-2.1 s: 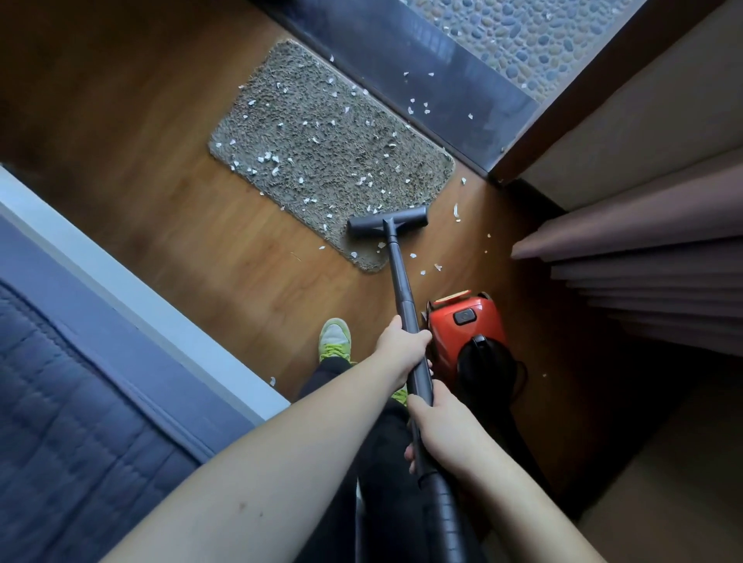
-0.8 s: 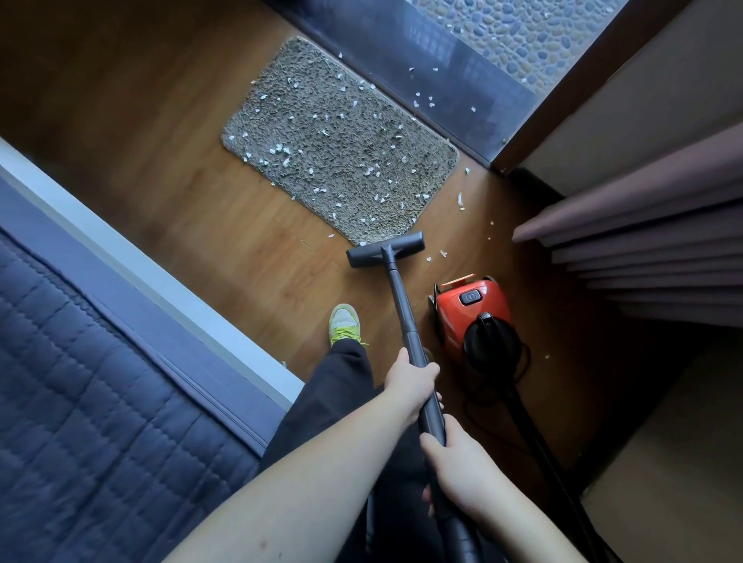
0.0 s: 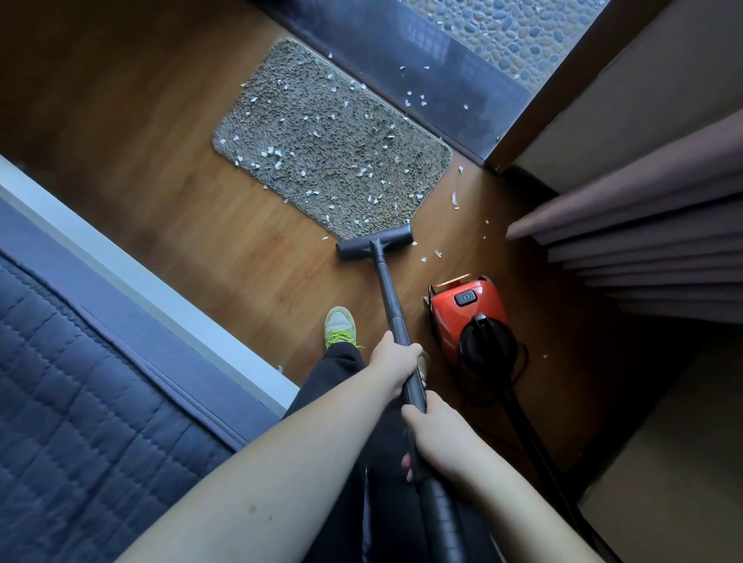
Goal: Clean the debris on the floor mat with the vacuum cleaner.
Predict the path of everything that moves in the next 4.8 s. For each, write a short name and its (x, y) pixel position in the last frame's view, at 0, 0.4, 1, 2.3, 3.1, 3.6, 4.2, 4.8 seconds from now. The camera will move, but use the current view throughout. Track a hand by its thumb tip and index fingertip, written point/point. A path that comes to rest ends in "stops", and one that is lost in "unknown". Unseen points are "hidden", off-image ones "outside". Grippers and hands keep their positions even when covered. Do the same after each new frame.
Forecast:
black vacuum wand with floor nozzle: (401, 333) (412, 353) (384, 328) (442, 341) (456, 311) (471, 288) (481, 249) (488, 217)
left hand: (420, 347)/(401, 333) (432, 373)/(413, 358) (404, 340)/(384, 327) (462, 374)/(446, 364) (466, 344)/(453, 334) (474, 313)/(461, 299) (489, 276)/(472, 268) (492, 248)/(477, 240)
right hand: (407, 407)/(404, 406) (425, 441)/(418, 430) (391, 405)/(395, 398) (442, 429)/(436, 432) (435, 381)/(432, 382) (450, 349)/(445, 352) (468, 286)/(468, 293) (468, 261)/(459, 260)

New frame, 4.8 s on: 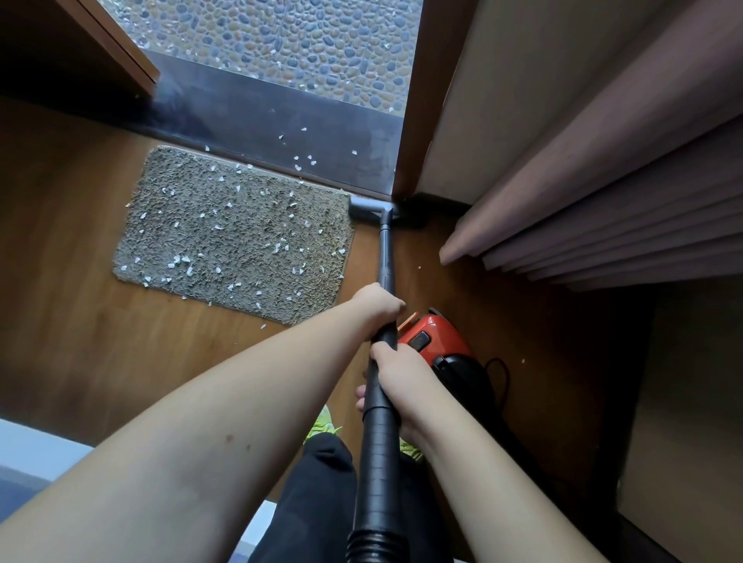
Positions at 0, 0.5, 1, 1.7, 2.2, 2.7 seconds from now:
black vacuum wand with floor nozzle: (387, 284) (405, 373) (394, 362) hidden hidden (332, 376)
left hand: (407, 308)/(393, 301) (421, 399)/(409, 379) (417, 382)/(399, 369) unknown
right hand: (374, 351)/(366, 351) (386, 471)/(383, 460) (384, 457)/(387, 463) unknown

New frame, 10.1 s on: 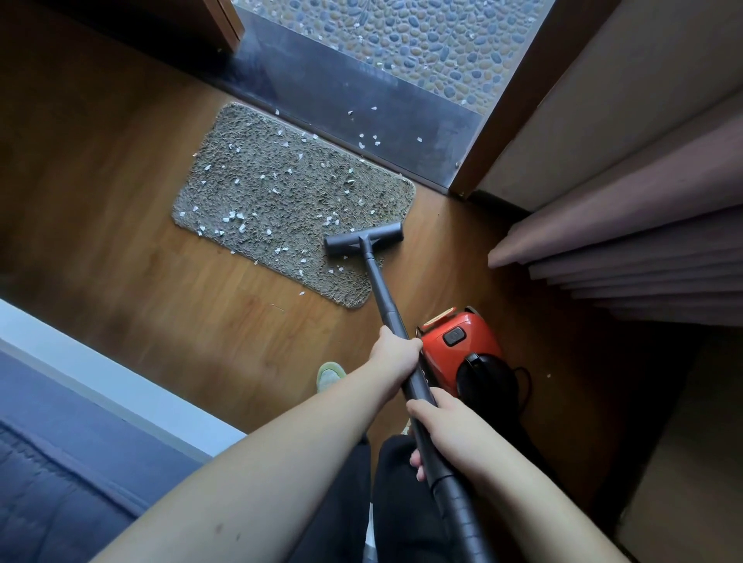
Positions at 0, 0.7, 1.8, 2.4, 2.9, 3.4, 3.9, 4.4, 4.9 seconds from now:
black vacuum wand with floor nozzle: (395, 325) (376, 319) (330, 280) (324, 289) (343, 305) (361, 316) (351, 292) (364, 320) (365, 302)
left hand: (421, 341)/(403, 337) (401, 335)/(387, 330) (356, 300)/(340, 288) unknown
right hand: (408, 402)/(409, 408) (389, 402)/(391, 408) (327, 341)/(328, 348) (330, 359)/(334, 382) (345, 385)/(353, 393) (370, 410)/(375, 418) (353, 365)/(360, 376) (372, 407)/(380, 416) (378, 400)/(383, 398)

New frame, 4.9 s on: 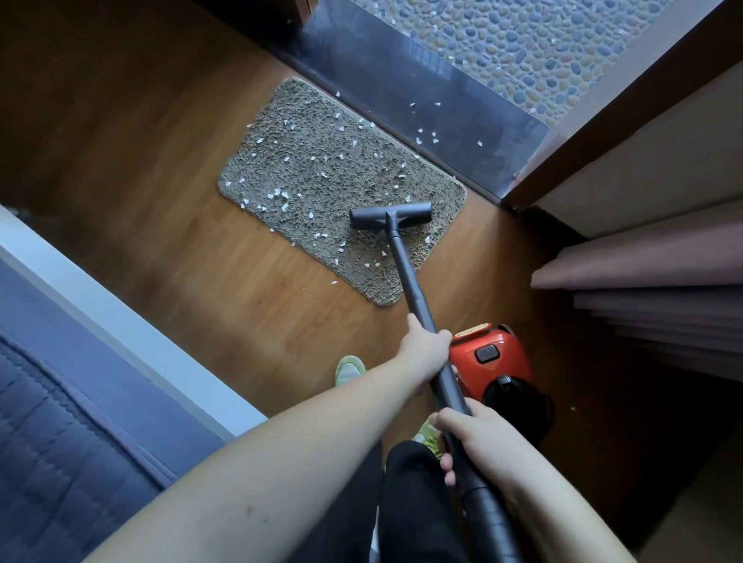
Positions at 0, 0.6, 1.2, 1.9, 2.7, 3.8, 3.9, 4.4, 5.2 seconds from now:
black vacuum wand with floor nozzle: (420, 312) (417, 284) (424, 291) (433, 293) (455, 341) (460, 338) (458, 318) (457, 276) (459, 326)
left hand: (448, 334)/(419, 314) (435, 303)/(417, 292) (446, 308)/(424, 296) (447, 312)/(429, 301) (476, 356)/(449, 337) (477, 354)/(450, 334) (473, 337)/(454, 324) (466, 293)/(456, 287) (479, 348)/(446, 324)
right hand: (431, 423)/(436, 421) (413, 370)/(418, 373) (427, 390)/(430, 391) (430, 374)/(436, 381) (451, 436)/(457, 444) (458, 440)/(461, 446) (453, 412)/(456, 419) (446, 335)/(446, 345) (460, 425)/(462, 428)

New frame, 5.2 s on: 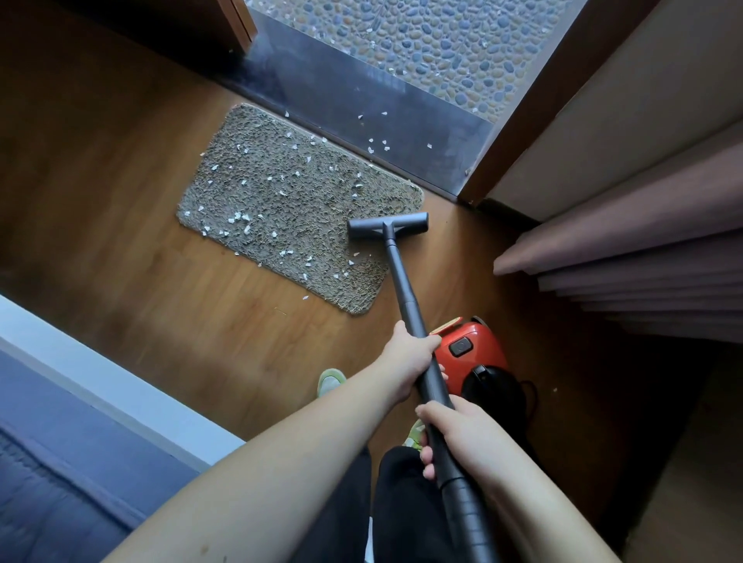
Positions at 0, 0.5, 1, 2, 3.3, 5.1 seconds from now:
black vacuum wand with floor nozzle: (413, 319) (377, 318) (411, 341) (400, 359) (340, 353) (378, 387)
left hand: (438, 339)/(407, 320) (399, 337)/(387, 329) (433, 367)/(410, 347) (420, 382)/(408, 365) (370, 366)/(359, 357) unknown
right hand: (417, 415)/(419, 417) (381, 399)/(385, 403) (419, 434)/(423, 439) (406, 471)/(409, 473) (354, 442)/(359, 447) (436, 480)/(441, 472)

